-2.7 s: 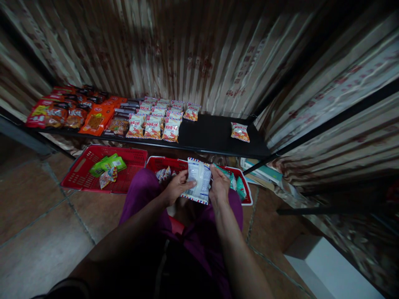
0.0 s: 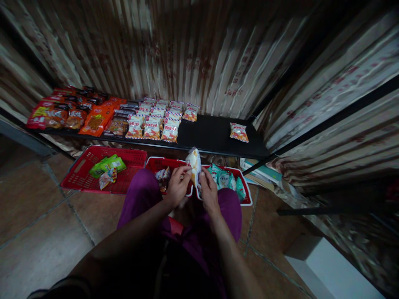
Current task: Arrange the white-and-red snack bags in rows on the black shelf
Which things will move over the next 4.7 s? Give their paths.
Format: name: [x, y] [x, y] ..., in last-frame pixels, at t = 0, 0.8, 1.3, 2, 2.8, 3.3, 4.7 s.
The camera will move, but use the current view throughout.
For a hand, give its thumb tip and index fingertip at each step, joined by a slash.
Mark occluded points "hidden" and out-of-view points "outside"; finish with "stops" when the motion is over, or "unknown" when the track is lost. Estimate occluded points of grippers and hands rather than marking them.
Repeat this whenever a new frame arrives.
white-and-red snack bag: [195, 165] [198, 168] [197, 167] [196, 168] [199, 164] [201, 135] [194, 114]
right hand: [201, 175]/[200, 168] [204, 173]/[201, 173] [203, 174]/[200, 175] [203, 173]/[199, 173] [208, 153]/[205, 156] [208, 129]/[207, 131] [196, 120]/[198, 119]

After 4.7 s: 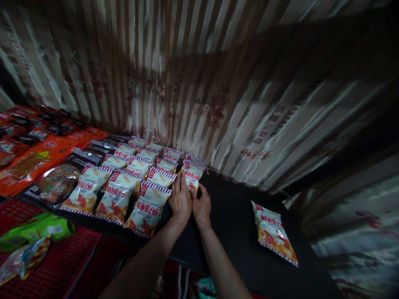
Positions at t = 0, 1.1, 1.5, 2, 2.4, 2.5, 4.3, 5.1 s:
white-and-red snack bag: [191, 177] [189, 178] [189, 177] [188, 177] [188, 176] [189, 176] [183, 181] [183, 181]
white-and-red snack bag: [274, 232] [274, 232] [274, 232] [274, 232] [274, 232] [274, 232] [270, 231] outside
right hand: [193, 188]/[196, 184] [199, 167]/[195, 167] [198, 170]/[196, 167] unknown

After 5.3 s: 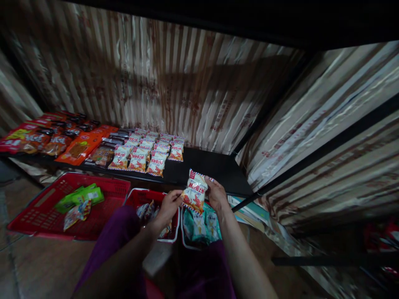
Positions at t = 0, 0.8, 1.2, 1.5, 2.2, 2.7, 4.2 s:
white-and-red snack bag: [195, 192] [178, 198] [170, 207] [164, 194] [172, 198] [170, 205] [170, 214]
left hand: [186, 196]/[185, 193] [168, 205]/[169, 207] [170, 190]/[170, 193] [162, 180]/[160, 186] [165, 185]/[161, 178] [169, 182]/[168, 182] [167, 190]/[166, 191]
right hand: [205, 177]/[206, 179] [190, 179]/[194, 180] [181, 182]/[183, 183] [180, 202]/[182, 198] [178, 215]/[184, 210] [179, 222]/[185, 213] [194, 208]/[194, 202]

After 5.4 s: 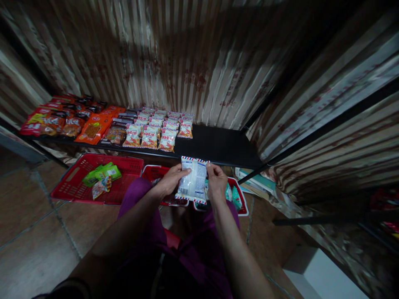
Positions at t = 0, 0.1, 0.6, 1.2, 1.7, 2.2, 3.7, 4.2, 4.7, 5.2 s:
white-and-red snack bag: [193, 179] [192, 180] [189, 176] [190, 170] [194, 171] [195, 168] [190, 134] stops
left hand: [192, 171]/[193, 168] [192, 170]/[193, 167] [190, 167]/[191, 168] [186, 164]/[188, 164] [184, 172]/[183, 168] [188, 173]/[187, 173] [185, 147]/[183, 138] stops
right hand: [208, 164]/[206, 167] [208, 165]/[206, 166] [200, 174]/[194, 169] [187, 180]/[192, 168] [199, 177]/[201, 170] [199, 173]/[202, 170] [193, 138]/[194, 137] [193, 138]/[193, 138] [193, 139]/[193, 139] [193, 138]/[196, 135]

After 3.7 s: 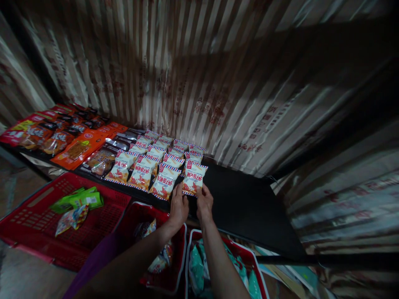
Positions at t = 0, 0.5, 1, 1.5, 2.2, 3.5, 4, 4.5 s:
right hand: [198, 186]/[199, 182] [197, 184]/[197, 181] [197, 185]/[198, 183] [197, 184]/[202, 179] [195, 178]/[200, 176] [162, 259]/[160, 251] [164, 256]/[167, 247] [164, 263]/[167, 249]

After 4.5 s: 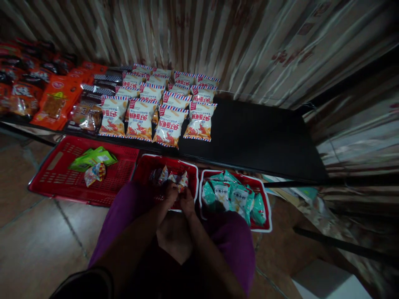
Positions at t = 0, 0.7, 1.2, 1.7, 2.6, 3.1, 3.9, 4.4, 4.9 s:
white-and-red snack bag: [181, 182] [193, 197] [212, 217] [214, 225] [211, 274] [200, 255] [199, 238] [207, 241] [222, 245]
left hand: [179, 186]/[179, 189] [176, 207]/[171, 203] [173, 238]/[176, 231] [165, 251]/[170, 251] [195, 265]/[194, 250] [183, 227]/[187, 231] [170, 210]/[171, 217] [181, 198]/[177, 202] [218, 252]/[206, 213]
right hand: [182, 196]/[183, 187] [221, 195]/[214, 193] [243, 199]/[235, 191] [253, 195]/[250, 194] [248, 230]/[249, 216] [253, 257]/[229, 218] [204, 280]/[213, 238] [211, 286]/[218, 245] [219, 283]/[230, 253]

